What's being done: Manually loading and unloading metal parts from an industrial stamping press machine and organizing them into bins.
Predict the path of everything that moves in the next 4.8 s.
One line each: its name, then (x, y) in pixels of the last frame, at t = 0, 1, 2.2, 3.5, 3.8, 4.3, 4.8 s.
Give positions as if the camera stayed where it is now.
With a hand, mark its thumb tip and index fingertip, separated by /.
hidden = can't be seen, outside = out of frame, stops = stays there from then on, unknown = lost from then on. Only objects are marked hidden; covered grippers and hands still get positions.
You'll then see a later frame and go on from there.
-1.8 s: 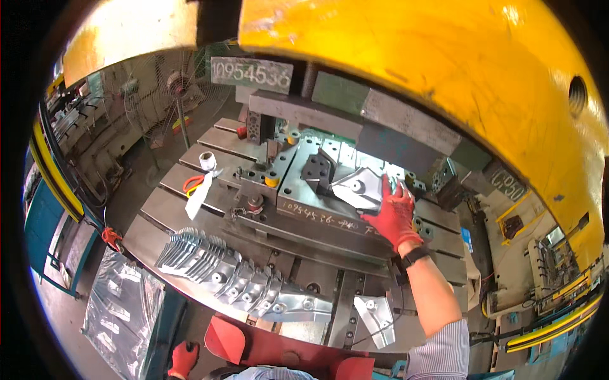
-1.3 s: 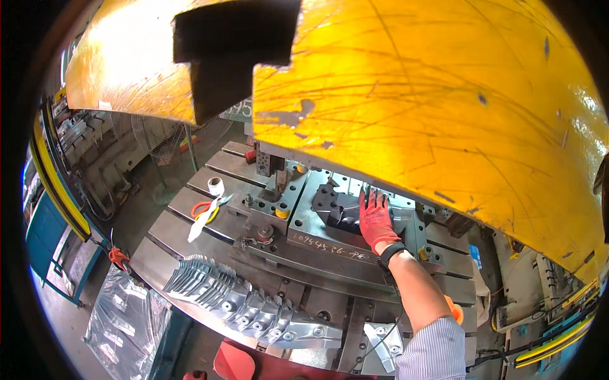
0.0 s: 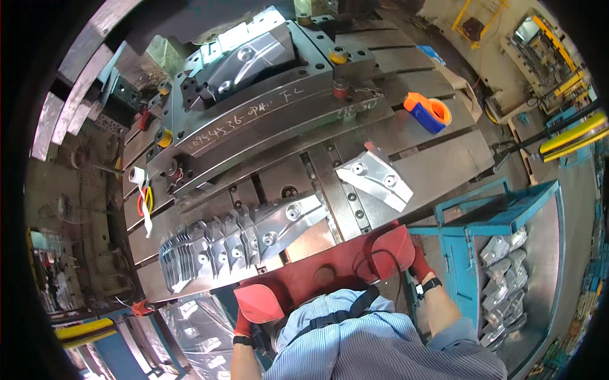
stamped metal bracket: (249, 65) (249, 65) (264, 64) (301, 221) (306, 216) stops
stamped metal bracket: (375, 180) (375, 180) (371, 178) (406, 156) (354, 116) (249, 73) (254, 80)
left hand: (241, 301)/(243, 293) (240, 292)/(242, 291) (217, 78)/(211, 86) (278, 215)/(264, 215) (266, 263)/(254, 262) (257, 329)/(254, 335) (267, 318)/(261, 313)
right hand: (399, 251)/(399, 241) (427, 242)/(425, 236) (371, 201)/(396, 159) (404, 182)/(410, 148) (363, 149)/(369, 83) (274, 81)/(238, 44) (270, 74)/(249, 55)

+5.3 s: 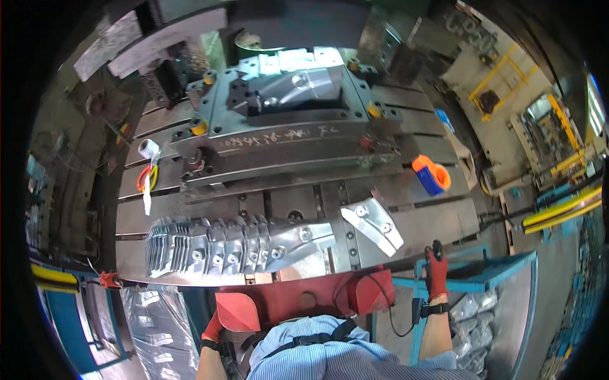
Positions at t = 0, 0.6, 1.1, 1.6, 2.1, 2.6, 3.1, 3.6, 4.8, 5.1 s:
stamped metal bracket: (300, 88) (300, 88) (300, 88) (300, 88) (300, 88) (300, 88) (295, 93) (296, 117) (309, 244) (332, 249)
left hand: (225, 311)/(225, 301) (216, 307)/(221, 300) (209, 304)/(217, 300) (221, 314)/(219, 306) (152, 220)/(153, 215) (227, 93)/(229, 87) (254, 84)/(245, 87) (258, 96)/(243, 92) (292, 236)/(275, 236) (324, 250)/(314, 234)
right hand: (426, 252)/(433, 243) (381, 297)/(381, 289) (377, 295)/(381, 287) (382, 295)/(384, 285) (376, 246)/(401, 226) (366, 240)/(394, 214) (362, 241)/(393, 213) (367, 241)/(394, 213) (372, 236)/(397, 200) (376, 236)/(403, 200)

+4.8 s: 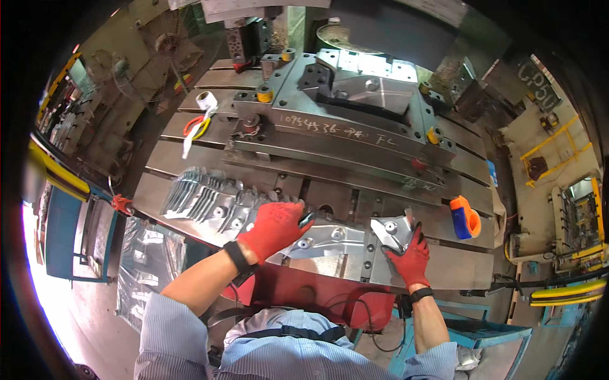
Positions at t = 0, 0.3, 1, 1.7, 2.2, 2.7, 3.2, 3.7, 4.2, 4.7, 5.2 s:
stamped metal bracket: (325, 239) (346, 251) (328, 238) stops
stamped metal bracket: (392, 233) (398, 233) (365, 241) (357, 91) (345, 101) (364, 91) (364, 91) (364, 91) (364, 91) (364, 91) (354, 97)
left hand: (313, 224)/(297, 219) (340, 247)/(335, 229) (345, 259)/(341, 245) (197, 306)/(190, 300) (213, 299)/(210, 298) (228, 282)/(228, 270) (300, 246)/(306, 237) (317, 240)/(322, 235) (281, 247)/(285, 243) (221, 323)/(220, 315) (245, 342)/(245, 336)
right hand: (387, 252)/(422, 226) (391, 253)/(428, 227) (361, 278)/(385, 223) (376, 116)/(374, 70) (361, 104)/(356, 79) (412, 229)/(437, 208) (368, 308)/(369, 301) (362, 299)/(366, 299) (362, 302)/(366, 298) (422, 251)/(439, 238) (342, 83)/(363, 80)

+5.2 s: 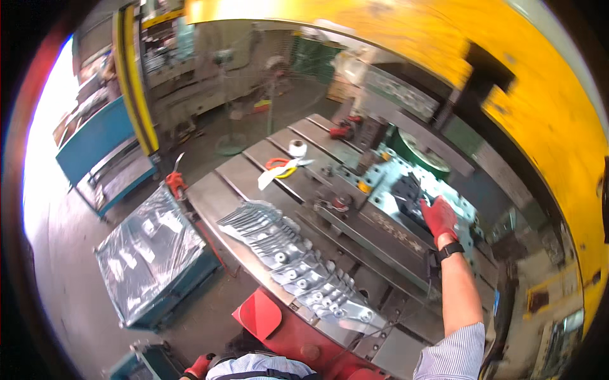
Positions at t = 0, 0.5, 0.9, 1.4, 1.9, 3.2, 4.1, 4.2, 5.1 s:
stamped metal bracket: (422, 213) (427, 209) (429, 203) (403, 278) (371, 341) hidden hidden hidden hidden
left hand: (217, 362)/(219, 358) (223, 360)/(223, 360) (219, 347)/(220, 349) (222, 327)/(218, 330) (213, 327)/(213, 327) (244, 197)/(238, 201) (255, 214)/(255, 227) (255, 215)/(255, 228) (252, 213)/(259, 222)
right hand: (421, 202)/(435, 204) (416, 195)/(426, 195) (437, 206)/(448, 200) (421, 325)/(422, 319) (382, 317)/(386, 319) (361, 313)/(367, 299) (315, 280)/(336, 263) (316, 277)/(336, 262) (335, 252)/(343, 246)

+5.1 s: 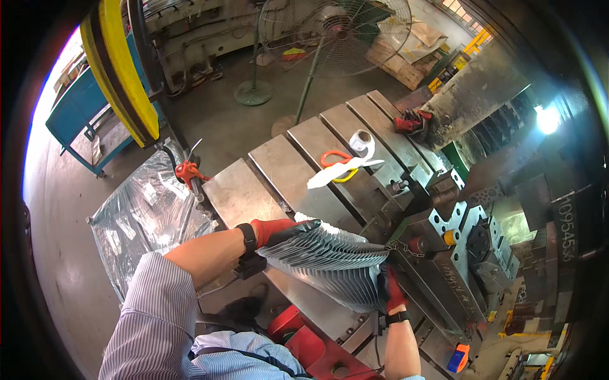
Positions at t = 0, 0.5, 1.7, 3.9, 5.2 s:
stack of nested metal brackets: (328, 263) (325, 277) outside outside (143, 364)
left hand: (305, 231)/(310, 240) (313, 240)/(308, 258) outside outside outside/(137, 373)
right hand: (381, 270)/(388, 263) (378, 271)/(368, 268) outside (119, 361)/(127, 363) (126, 344)/(128, 346)

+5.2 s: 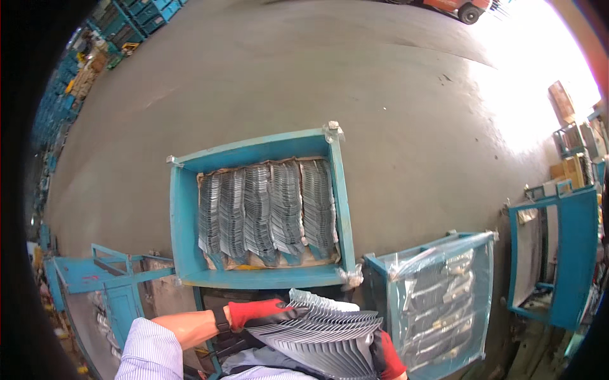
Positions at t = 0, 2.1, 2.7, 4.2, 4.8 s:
stack of nested metal brackets: (322, 334) (305, 267) (297, 220) (316, 180) (312, 180)
left hand: (286, 305)/(306, 308) (233, 236)/(257, 224) (244, 186)/(268, 186) (291, 172)/(296, 169) (289, 170)/(297, 169)
right hand: (366, 341)/(360, 334) (360, 303)/(358, 285) (341, 264)/(335, 251) (322, 214)/(332, 207) (315, 207)/(320, 208)

